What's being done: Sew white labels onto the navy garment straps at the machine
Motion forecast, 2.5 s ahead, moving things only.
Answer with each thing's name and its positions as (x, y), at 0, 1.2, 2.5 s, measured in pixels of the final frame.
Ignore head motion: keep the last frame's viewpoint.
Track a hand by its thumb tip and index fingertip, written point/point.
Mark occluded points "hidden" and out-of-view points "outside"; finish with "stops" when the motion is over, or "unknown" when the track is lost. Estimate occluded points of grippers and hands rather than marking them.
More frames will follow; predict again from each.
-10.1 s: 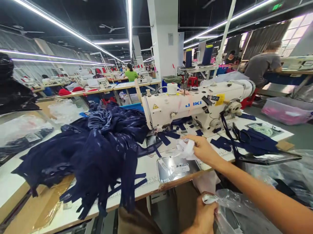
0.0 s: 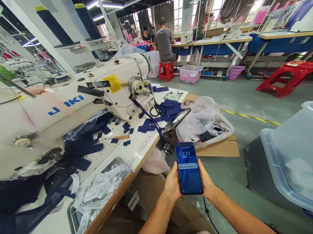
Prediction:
black smartphone: (189, 169) (185, 164) (208, 163)
left hand: (178, 160)/(187, 161) (175, 159)/(184, 157) (195, 153)/(209, 164)
right hand: (194, 159)/(181, 167) (191, 199)/(185, 176) (220, 159)/(197, 170)

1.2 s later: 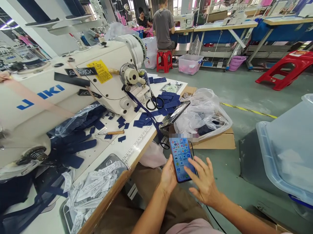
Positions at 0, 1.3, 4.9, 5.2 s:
black smartphone: (182, 159) (207, 159) outside (261, 124)
left hand: (172, 154)/(182, 152) (194, 148)/(207, 160) unknown
right hand: (189, 193)/(182, 171) (219, 154)/(195, 166) outside (280, 127)/(245, 125)

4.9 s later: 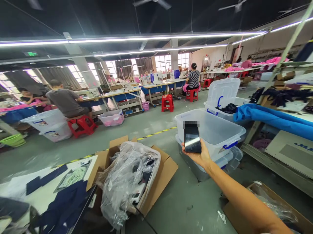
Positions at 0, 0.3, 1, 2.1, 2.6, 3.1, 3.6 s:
black smartphone: (192, 137) (154, 179) outside outside outside outside outside
right hand: (198, 138)/(187, 140) (162, 173)/(146, 188) outside outside (136, 228)/outside outside outside

